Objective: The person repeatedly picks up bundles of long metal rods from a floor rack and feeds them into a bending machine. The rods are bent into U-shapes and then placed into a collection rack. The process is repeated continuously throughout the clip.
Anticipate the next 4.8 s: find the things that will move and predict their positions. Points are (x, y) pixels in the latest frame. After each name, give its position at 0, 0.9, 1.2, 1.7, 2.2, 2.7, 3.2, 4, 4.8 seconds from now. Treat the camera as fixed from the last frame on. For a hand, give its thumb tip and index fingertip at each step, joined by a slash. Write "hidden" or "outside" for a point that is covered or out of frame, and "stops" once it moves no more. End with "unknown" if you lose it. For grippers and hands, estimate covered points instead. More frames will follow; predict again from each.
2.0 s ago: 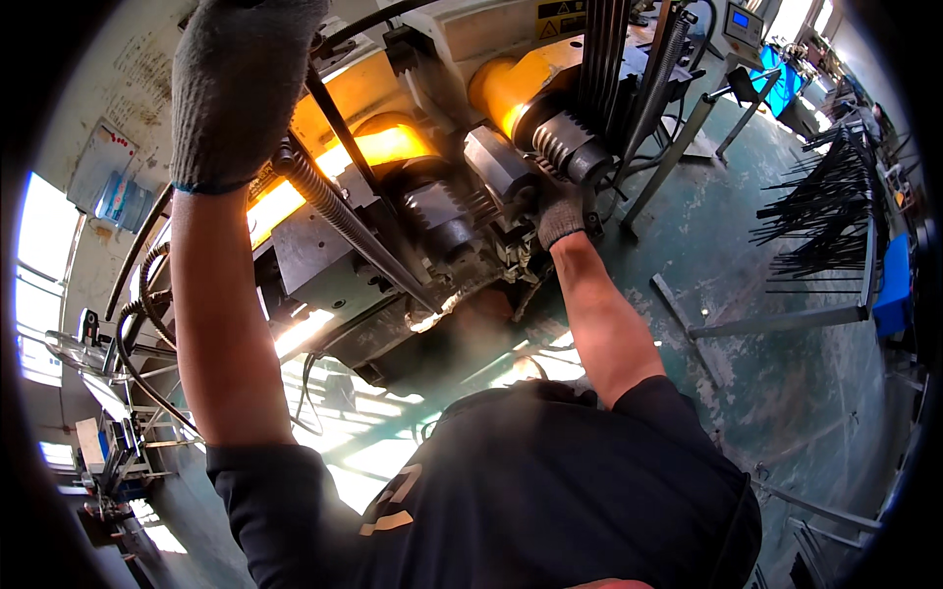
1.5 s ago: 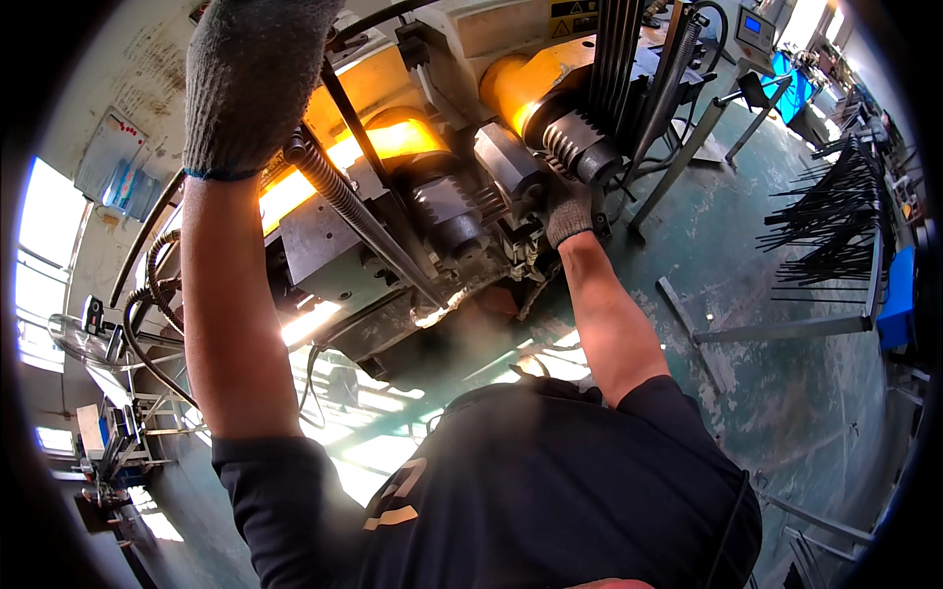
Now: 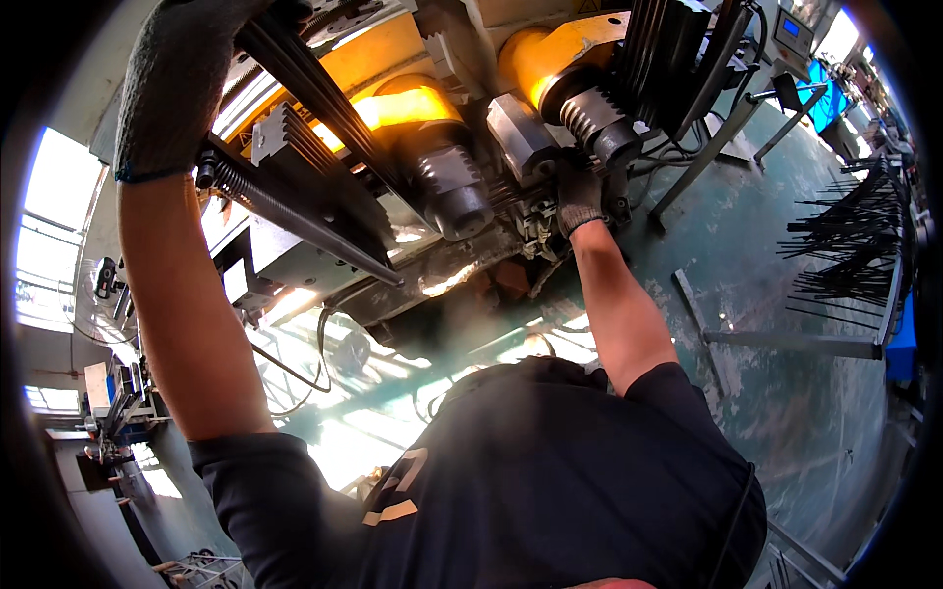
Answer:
bundle of dark metal rods: (533, 187) (547, 177) (548, 191) (775, 322) (875, 403) hidden hidden hidden hidden
left hand: outside outside outside (425, 314)/(393, 257) (685, 351)/(692, 349) (706, 362)/(700, 353) (562, 460)/(553, 449) outside outside
right hand: (554, 160)/(549, 165) (554, 166)/(552, 159) (552, 161)/(546, 157) (755, 295)/(751, 290) (875, 383)/(878, 387) (884, 312)/(885, 313) (682, 390)/(685, 384) (380, 545)/(349, 545) (333, 532)/(321, 522)

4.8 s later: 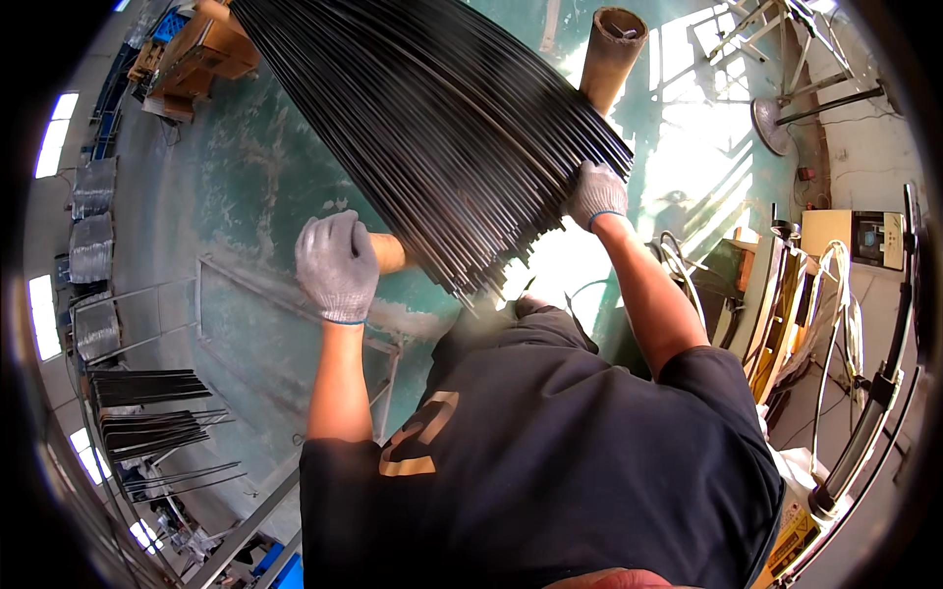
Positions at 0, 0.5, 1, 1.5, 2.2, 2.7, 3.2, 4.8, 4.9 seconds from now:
bundle of dark metal rods: hidden (435, 93) (424, 114) (472, 161) (466, 195) (439, 177) (517, 311) (690, 538) (691, 535)
left hand: (356, 224)/(354, 218) (361, 227)/(357, 221) (360, 253)/(357, 249) (471, 236)/(475, 239) (468, 186)/(475, 192) (550, 321)/(557, 321) (494, 232)/(508, 240) (787, 392)/(782, 399) (785, 394)/(780, 401)
right hand: (568, 194)/(586, 178) (537, 179)/(553, 175) (520, 202)/(541, 202) (555, 282)/(574, 295) (532, 290)/(542, 295) (507, 267)/(531, 257) (604, 467)/(607, 475) outside outside/(650, 587)

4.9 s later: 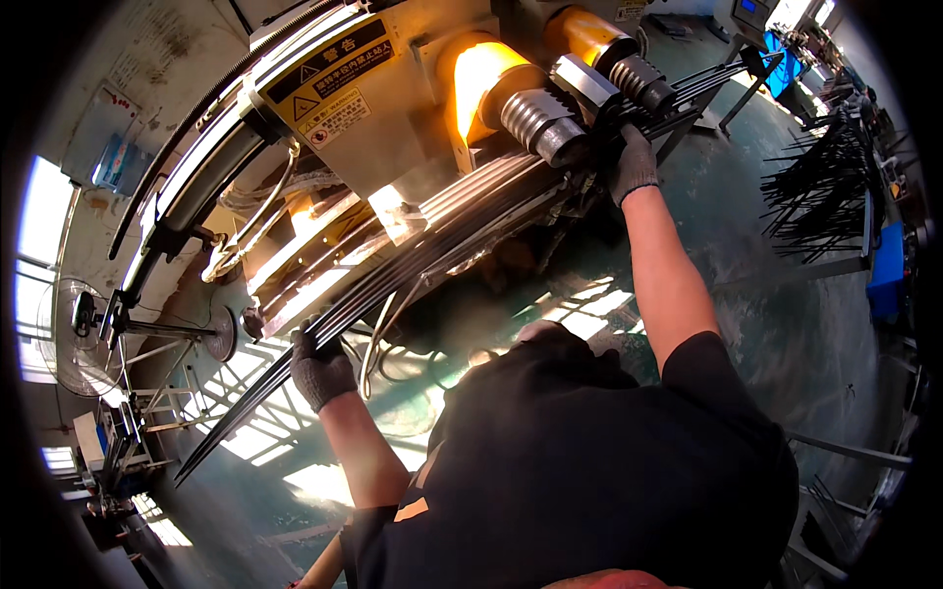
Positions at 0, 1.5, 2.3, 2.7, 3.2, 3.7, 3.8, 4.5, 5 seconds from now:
bundle of dark metal rods: (494, 211) (504, 187) (463, 193) (282, 311) (246, 340) (251, 344) (255, 339) (318, 276) (428, 190)
left hand: (294, 335)/(303, 322) (321, 279)/(325, 266) (335, 286)/(354, 260) (222, 405)/(230, 385) (191, 410)/(201, 392) (198, 406)/(201, 389) (202, 402)/(203, 387) (202, 405)/(207, 386) (227, 428)/(239, 410)
right hand: (621, 118)/(606, 116) (628, 156)/(619, 153) (602, 246)/(601, 241) (591, 281)/(590, 293) (584, 327)/(585, 337) (559, 317)/(563, 327) (560, 315)/(563, 324) (562, 324)/(568, 336) (563, 317)/(563, 314)

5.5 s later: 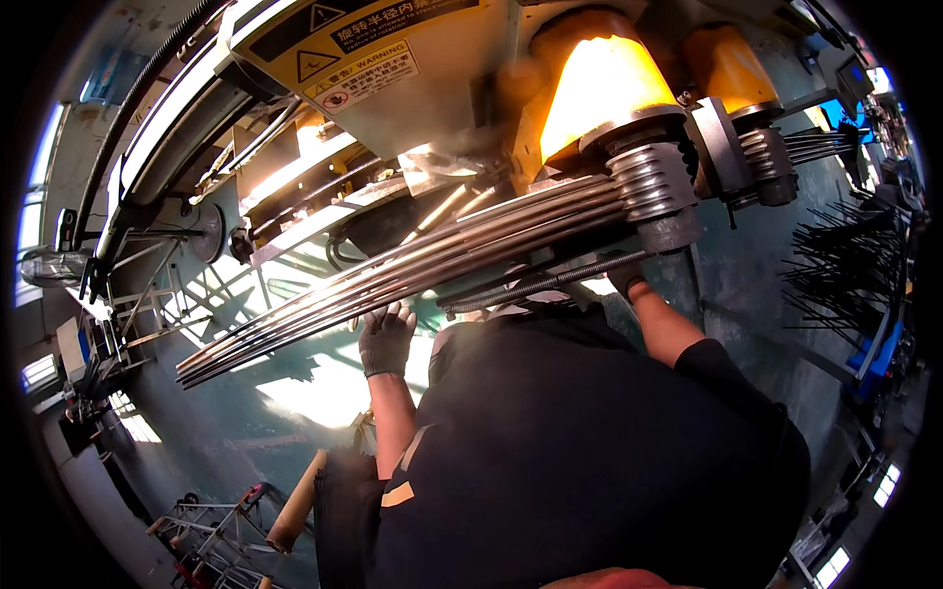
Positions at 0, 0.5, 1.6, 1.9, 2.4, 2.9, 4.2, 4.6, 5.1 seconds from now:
bundle of dark metal rods: (575, 211) (575, 211) (699, 196) (703, 192) (706, 182) (716, 188) (674, 188) (697, 193) (703, 197)
left hand: (374, 316)/(386, 307) (385, 311)/(388, 322) (125, 348)/(141, 261) unknown
right hand: (603, 262)/(603, 260) (596, 339)/(600, 340) (717, 204)/(708, 189) (706, 165)/(697, 150) (695, 145)/(689, 120) (706, 136)/(697, 121) (679, 135)/(675, 122) (684, 139)/(675, 128) (677, 140)/(666, 132)

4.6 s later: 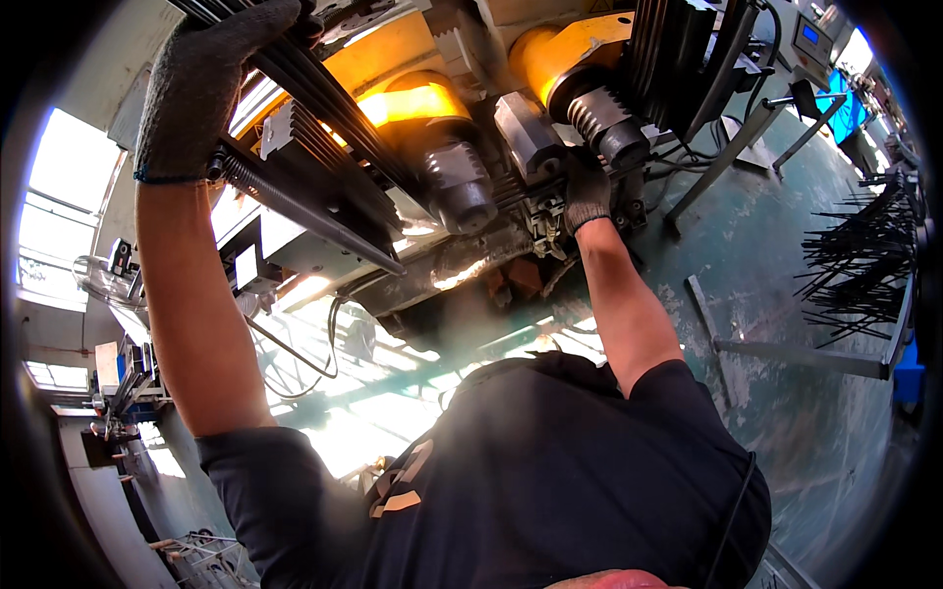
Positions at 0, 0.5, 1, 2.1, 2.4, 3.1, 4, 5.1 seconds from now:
bundle of dark metal rods: (533, 186) (538, 186) (532, 190) (891, 407) (888, 350) hidden hidden hidden
left hand: (264, 23)/(281, 21) (264, 24)/(268, 17) (266, 24)/(275, 12) (669, 380)/(673, 378) (702, 358)/(698, 348) (553, 477)/(547, 467) (414, 580)/(414, 576) (390, 578)/(390, 575)
right hand: (564, 152)/(558, 147) (558, 156)/(551, 153) (548, 159)/(543, 156) (896, 377)/(895, 382) (895, 338)/(898, 340) (648, 396)/(649, 385) (341, 543)/(313, 529) (351, 540)/(344, 531)

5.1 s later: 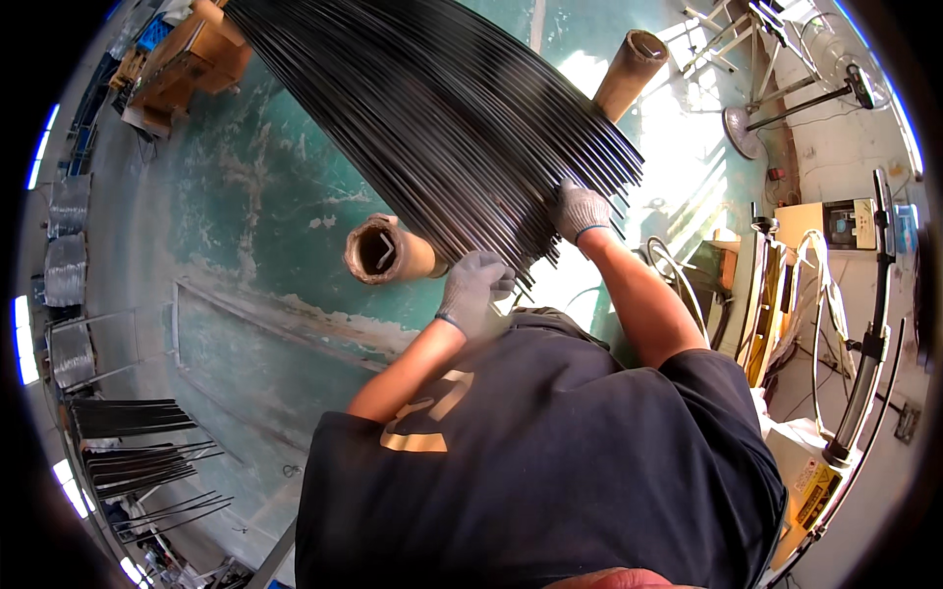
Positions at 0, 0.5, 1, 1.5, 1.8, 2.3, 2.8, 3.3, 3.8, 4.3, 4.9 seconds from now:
bundle of dark metal rods: hidden (452, 145) (457, 136) (493, 169) (494, 213) (577, 321) (685, 467) (719, 489) (721, 507) (716, 503) (715, 517)
left hand: (499, 265)/(501, 260) (466, 281)/(466, 276) (490, 267)/(490, 263) (519, 250)/(521, 249) (492, 186)/(505, 192) (601, 274)/(606, 274) (739, 426)/(744, 423) (796, 347)/(795, 353) (782, 379)/(779, 383) (785, 400)/(780, 404) (774, 427)/(774, 426)
right hand: (557, 201)/(571, 196) (564, 236)/(576, 228) (561, 234)/(576, 243) (577, 280)/(597, 287) (632, 465)/(644, 465) (609, 513)/(618, 508) (634, 544)/(641, 539) (656, 579)/(653, 572) (679, 574)/(683, 565) (682, 555)/(673, 553) (672, 569)/(676, 561)

